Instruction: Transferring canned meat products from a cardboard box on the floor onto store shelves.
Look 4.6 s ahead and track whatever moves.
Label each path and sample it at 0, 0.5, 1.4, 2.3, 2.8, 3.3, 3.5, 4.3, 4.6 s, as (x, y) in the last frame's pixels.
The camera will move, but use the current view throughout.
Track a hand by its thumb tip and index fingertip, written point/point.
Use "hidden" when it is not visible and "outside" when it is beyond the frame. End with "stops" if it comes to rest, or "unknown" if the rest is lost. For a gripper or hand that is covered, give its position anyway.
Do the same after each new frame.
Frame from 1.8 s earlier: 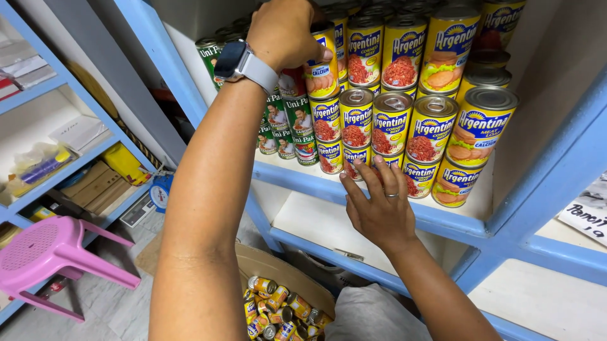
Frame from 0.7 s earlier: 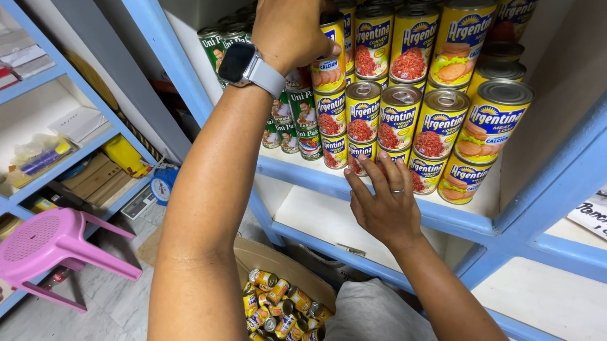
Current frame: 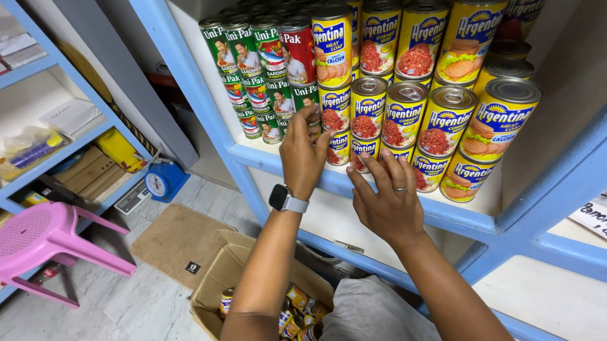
yellow Argentina meat loaf can: hidden hidden hidden hidden hidden (290, 318) (312, 277) (426, 158) (416, 55)
left hand: (333, 130)/(315, 107) (339, 128)/(316, 104) (271, 253)/(265, 242) (276, 298)/(266, 293) (285, 311)/(271, 300) (289, 325)/(283, 317) (306, 291)/(301, 277) (374, 180)/(376, 155) (389, 118)/(377, 94)
right hand: (357, 190)/(350, 169) (357, 192)/(350, 170) (380, 222)/(370, 212) unknown

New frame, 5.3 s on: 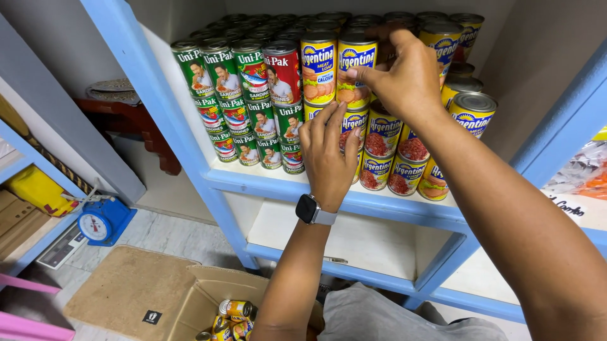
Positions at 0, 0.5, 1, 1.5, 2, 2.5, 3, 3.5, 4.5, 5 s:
yellow Argentina meat loaf can: (319, 70) (319, 70) (319, 70) (319, 70) (342, 71) (338, 73) (347, 128) (370, 183) (370, 177) (371, 176)
yellow Argentina meat loaf can: (356, 72) (369, 71) stops
left hand: (357, 131)/(343, 105) (351, 154)/(336, 130) (347, 195)/(340, 185) (335, 183)/(329, 170) (340, 62)/(329, 26) (326, 51)/(315, 39) (306, 124)/(298, 114) (344, 119)/(345, 113) (326, 98)/(329, 98) (326, 99)/(331, 98)
right hand: (352, 72)/(376, 43) (366, 109)/(400, 58) (340, 215)/(332, 197) (337, 208)/(337, 183) (345, 205)/(344, 192) (347, 204)/(348, 195) (346, 205)/(348, 193) (345, 201)/(365, 167) (347, 190)/(365, 163) (347, 189)/(365, 162)

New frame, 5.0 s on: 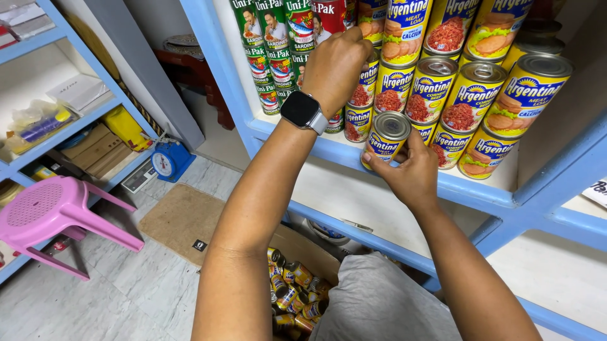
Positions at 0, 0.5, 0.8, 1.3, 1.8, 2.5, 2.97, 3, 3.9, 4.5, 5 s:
yellow Argentina meat loaf can: (386, 141) (385, 142) (392, 144) (376, 43) (373, 39) (373, 46) stops
yellow Argentina meat loaf can: (405, 27) (405, 27) (405, 27) (405, 27) (410, 46) (411, 50) (410, 52) (410, 52) (411, 53) (412, 52) (415, 51)
left hand: (358, 59)/(363, 58) (359, 59)/(363, 58) (378, 124)/(377, 108) (374, 61)/(375, 53) (381, 15)/(375, 5) (382, 22)/(377, 14) (384, 24)/(376, 15) (384, 25)/(375, 15) (383, 23)/(376, 17) (383, 28)/(376, 15) (369, 49)/(368, 28)
right hand: (365, 155)/(389, 130) (365, 156)/(389, 129) (374, 157)/(393, 129) (377, 87)/(416, 6) (427, 37)/outside (424, 40)/(442, 16) (422, 42)/(442, 17) (422, 42)/(442, 18) (409, 50)/(444, 18) (411, 50)/(448, 12) (433, 70)/(471, 30)

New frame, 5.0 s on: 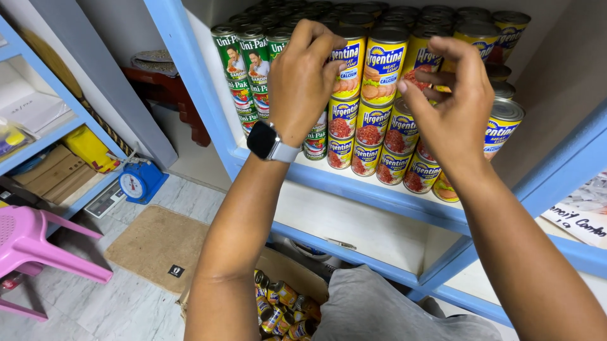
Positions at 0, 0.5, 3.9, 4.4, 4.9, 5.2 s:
yellow Argentina meat loaf can: hidden hidden (267, 332) (331, 295) (397, 247) (410, 152)
left hand: (342, 66)/(340, 47) (344, 106)/(329, 93) outside/(264, 338) (313, 313)/(309, 309) (408, 266)/(406, 235) (438, 175)/(467, 131)
right hand: (401, 85)/(432, 50) (396, 159)/(413, 140) unknown

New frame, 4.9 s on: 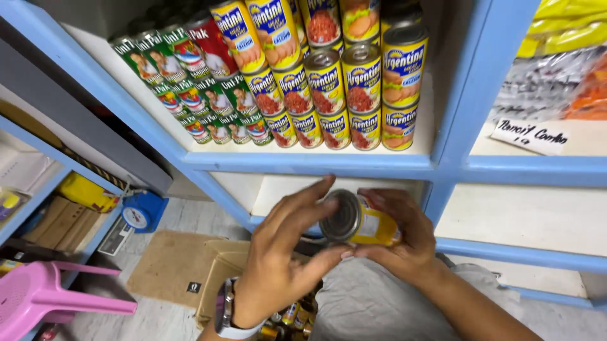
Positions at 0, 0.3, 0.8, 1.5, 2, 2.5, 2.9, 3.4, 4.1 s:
yellow Argentina meat loaf can: (360, 221) (345, 115) (333, 21) (319, 29) (321, 31) (324, 23) (336, 28) (336, 28) hidden
left hand: (346, 247)/(331, 215) (359, 136)/(369, 75) (349, 12)/outside (335, 9)/outside (334, 11)/(305, 1) (313, 18)/outside (321, 168)/(322, 151) (369, 302)/(359, 277) outside
right hand: (353, 255)/(368, 198) (354, 157)/(380, 112) (352, 147)/(356, 126) (350, 143)/(355, 116) (351, 143)/(356, 118) (352, 148)/(354, 126) (356, 155)/(356, 143) (345, 200)/(341, 180) (355, 321)/(352, 307)

